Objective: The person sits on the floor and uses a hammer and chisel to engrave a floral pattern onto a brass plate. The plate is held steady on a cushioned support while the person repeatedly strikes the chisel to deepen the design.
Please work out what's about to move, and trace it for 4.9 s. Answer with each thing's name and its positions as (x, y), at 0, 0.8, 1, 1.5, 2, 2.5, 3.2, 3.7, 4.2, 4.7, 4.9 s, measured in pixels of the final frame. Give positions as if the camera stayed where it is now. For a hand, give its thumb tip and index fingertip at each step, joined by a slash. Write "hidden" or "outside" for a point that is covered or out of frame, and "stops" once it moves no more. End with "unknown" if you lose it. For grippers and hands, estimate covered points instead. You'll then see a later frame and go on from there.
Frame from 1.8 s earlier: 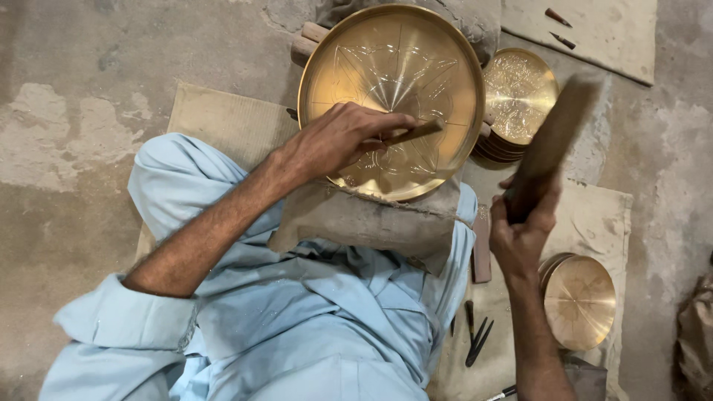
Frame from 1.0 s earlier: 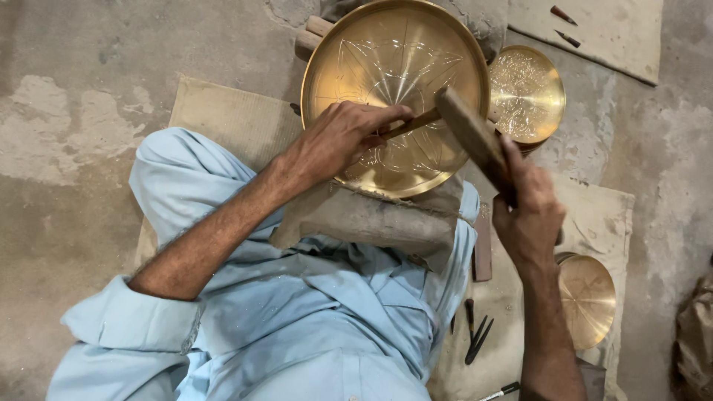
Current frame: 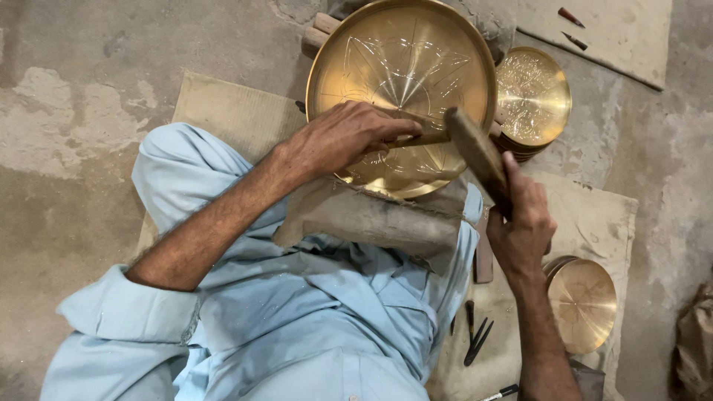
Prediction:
small engraving chisel: (420, 139) (411, 133) (414, 140) (405, 125) (413, 139) (402, 129) (357, 111) (310, 120) (217, 136) (260, 138) (254, 137)
long wooden mallet stick: (492, 175) (491, 170) (524, 184) (492, 169) (484, 181) (490, 164) (501, 62) (492, 110) (548, 210) (482, 270) (505, 262)
left hand: (391, 148)/(421, 124) (383, 148)/(411, 122) (382, 151)/(413, 129) (379, 146)/(409, 111) (382, 149)/(412, 131) (379, 146)/(408, 116) (363, 137)/(350, 93) (324, 132)/(321, 104) (244, 161)/(213, 124) (284, 167)/(256, 126) (278, 164)/(250, 128)
right hand: (502, 208)/(509, 160) (508, 206)/(511, 154) (498, 202)/(510, 175) (503, 203)/(502, 146) (494, 214)/(499, 164) (505, 190)/(504, 141) (520, 103)/(518, 29) (508, 153)/(517, 94) (479, 232)/(509, 210) (432, 275)/(444, 275) (449, 276)/(460, 275)

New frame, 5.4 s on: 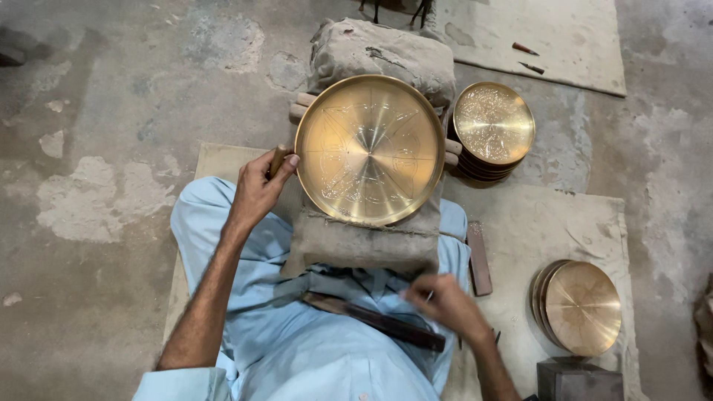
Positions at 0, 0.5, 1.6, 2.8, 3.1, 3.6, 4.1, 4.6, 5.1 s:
large engraved brass plate: (370, 150) (430, 147) (425, 157) (381, 155) (376, 167) stops
small engraving chisel: (276, 164) (338, 155) (328, 161) (288, 166) (277, 166) (292, 191) (259, 187) (303, 184) (332, 183)
long wooden mallet stick: (375, 321) (375, 321) (375, 321) (375, 321) (375, 321) (375, 321) (372, 327) (366, 331) (411, 328)
left hand: (295, 158)/(291, 164) (359, 157)/(346, 163) (350, 166)/(326, 175) (314, 170)/(308, 165) (305, 162)/(301, 156) (315, 194)/(311, 199) (271, 187)/(272, 181) (318, 201)/(301, 171) (344, 206)/(325, 167)
right hand: (403, 298)/(406, 295) (486, 185)/(477, 189) (481, 207)/(474, 198) (409, 240)/(412, 234) (416, 244)/(417, 237) (413, 241)/(417, 234) (396, 326)/(390, 317) (382, 343)/(379, 323) (432, 346)/(428, 319)

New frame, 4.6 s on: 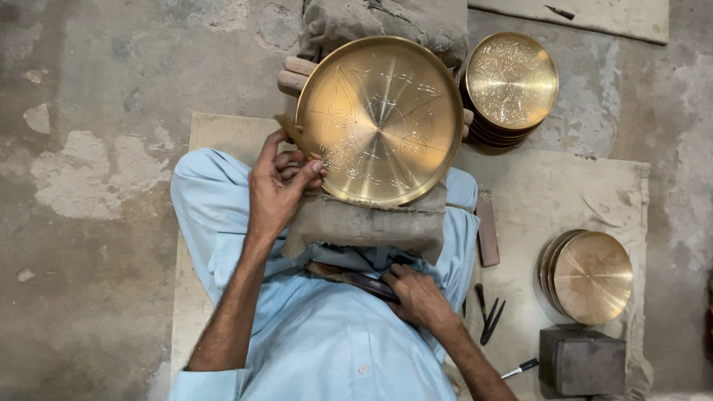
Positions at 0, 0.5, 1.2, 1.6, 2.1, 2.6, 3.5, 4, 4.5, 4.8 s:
small engraving chisel: (300, 140) (332, 138) (341, 138) (353, 139) (354, 142) (336, 142) stops
long wooden mallet stick: (373, 286) (418, 286) (488, 206) (482, 172) (464, 136) (441, 121) (456, 99) (457, 100) (453, 98) (435, 93)
left hand: (317, 160)/(297, 125) (347, 165)/(324, 120) (355, 167)/(333, 121) (359, 166)/(349, 122) (358, 167)/(352, 124) (348, 160)/(331, 126) (346, 160)/(327, 127) stops
right hand: (388, 299)/(386, 280) (439, 306)/(435, 279) (464, 246)/(481, 219) (477, 212)/(496, 172) (465, 178)/(480, 126) (463, 153)/(456, 103) (449, 106)/(406, 74) (448, 103)/(408, 78) (443, 98)/(397, 75) (446, 99)/(407, 63)

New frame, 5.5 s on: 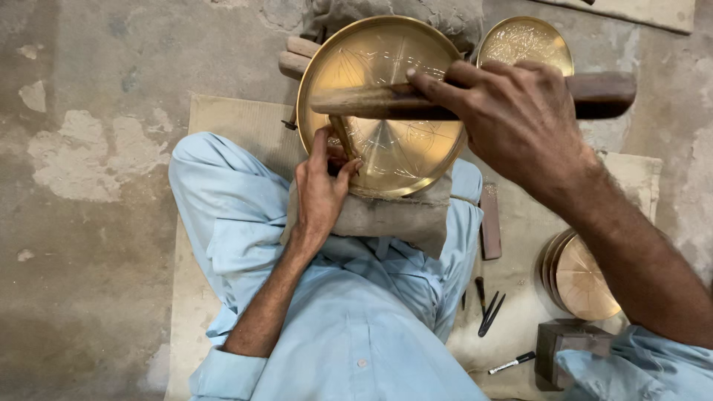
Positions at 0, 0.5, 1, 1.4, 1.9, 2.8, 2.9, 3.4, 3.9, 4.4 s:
small engraving chisel: (343, 138) (345, 138) (348, 139) (351, 138) (354, 131) (434, 156) (434, 155) (432, 155) stops
long wooden mallet stick: (474, 99) (480, 101) (478, 105) (450, 77) (488, 134) (500, 187) (499, 186) (496, 188) stops
left hand: (357, 158)/(337, 127) (359, 161)/(338, 128) (362, 163)/(341, 128) (364, 163)/(345, 127) (366, 147)/(356, 110) (407, 167)/(437, 144) (407, 166)/(436, 143) (402, 166)/(432, 143) (395, 162)/(430, 142) (392, 163)/(428, 141)
right hand: (460, 94)/(421, 76) (470, 98)/(429, 79) (473, 99)/(430, 82) (472, 108)/(452, 45) (502, 156)/(480, 100) (495, 222)/(522, 183) (496, 223)/(522, 181) (502, 225)/(519, 176) stops

